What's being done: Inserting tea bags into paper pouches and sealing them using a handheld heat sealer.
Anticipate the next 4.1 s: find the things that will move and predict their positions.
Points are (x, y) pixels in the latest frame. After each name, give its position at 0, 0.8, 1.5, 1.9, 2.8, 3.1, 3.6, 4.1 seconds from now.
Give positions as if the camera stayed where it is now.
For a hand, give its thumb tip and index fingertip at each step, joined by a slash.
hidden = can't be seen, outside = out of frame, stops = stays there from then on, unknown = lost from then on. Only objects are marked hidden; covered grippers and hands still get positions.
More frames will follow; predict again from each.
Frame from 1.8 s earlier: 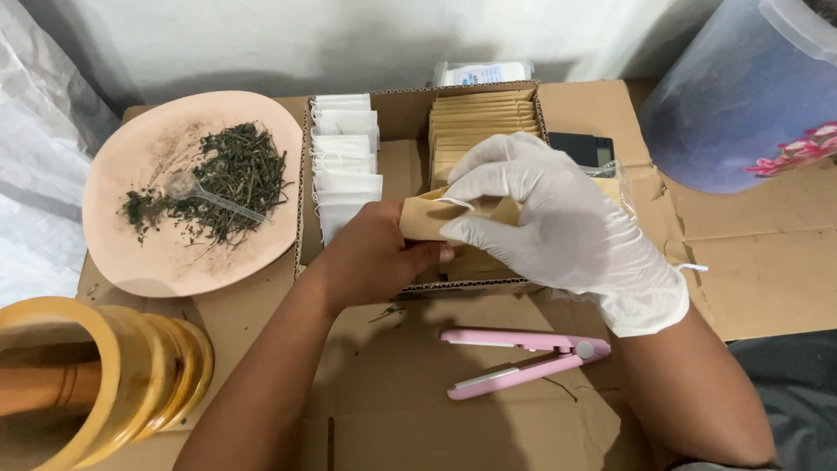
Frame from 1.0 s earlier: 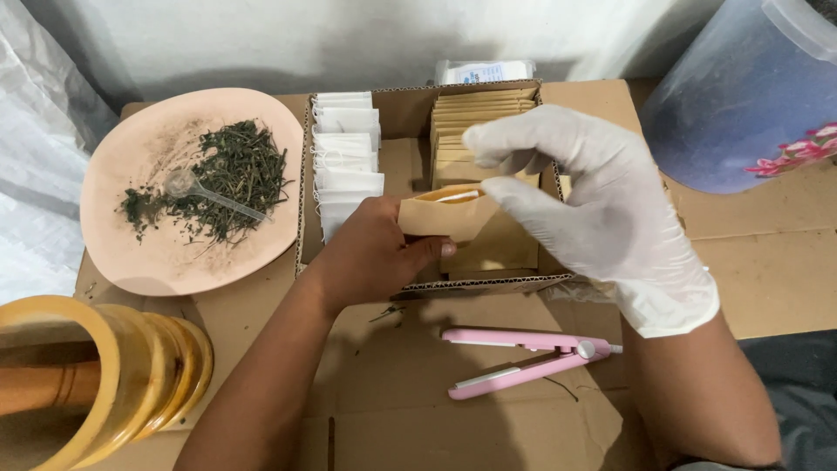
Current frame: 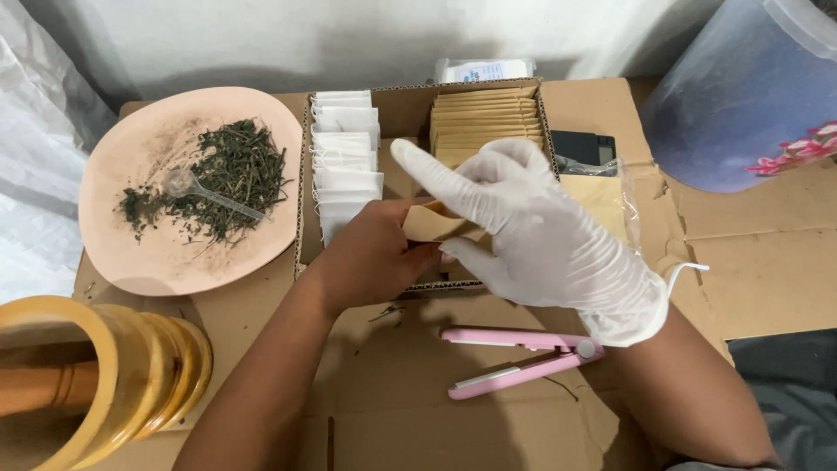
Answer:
brown paper pouch: (442, 224) (444, 218) stops
left hand: (442, 253)/(464, 236) (455, 247)/(449, 246) (455, 252)/(466, 215) (444, 254)/(456, 236) (441, 260)/(449, 208) (458, 243)/(457, 191) (448, 228)/(454, 195) (449, 226)/(460, 207)
right hand: (452, 234)/(409, 158) (477, 212)/(434, 139) (468, 216)/(433, 135) (476, 205)/(452, 122) (462, 200)/(449, 120) (462, 199)/(444, 122) (452, 196)/(443, 129) (449, 193)/(435, 124)

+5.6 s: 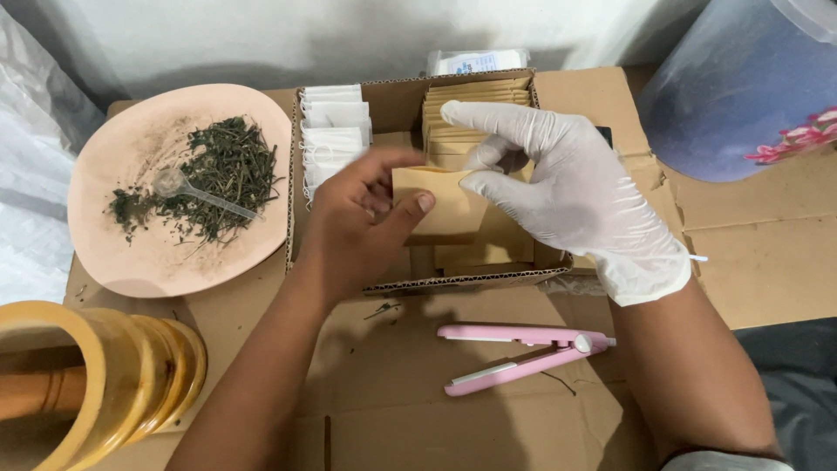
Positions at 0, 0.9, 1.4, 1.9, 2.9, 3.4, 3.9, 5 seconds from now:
brown paper pouch: (438, 204) (427, 223) (430, 220) (425, 213) (434, 221) (422, 216) (426, 215) (420, 224)
left hand: (426, 201)/(408, 199) (418, 223)/(426, 217) (417, 224)/(422, 210) (410, 217)/(412, 207) (409, 218)/(412, 208) (402, 212)/(401, 190) (403, 215)/(401, 196) (402, 224)/(401, 204)
right hand: (465, 180)/(448, 116) (457, 211)/(453, 181) (461, 208)/(466, 199) (454, 214)/(462, 192) (449, 208)/(462, 188) (448, 215)/(458, 182) (448, 213)/(455, 179) (445, 215)/(448, 192)

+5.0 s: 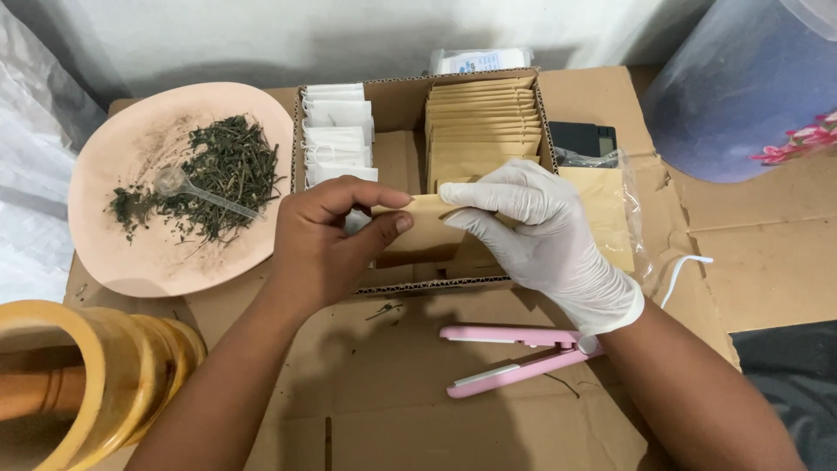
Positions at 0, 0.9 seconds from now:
left hand: (403, 224)/(402, 204) (404, 204)/(403, 197)

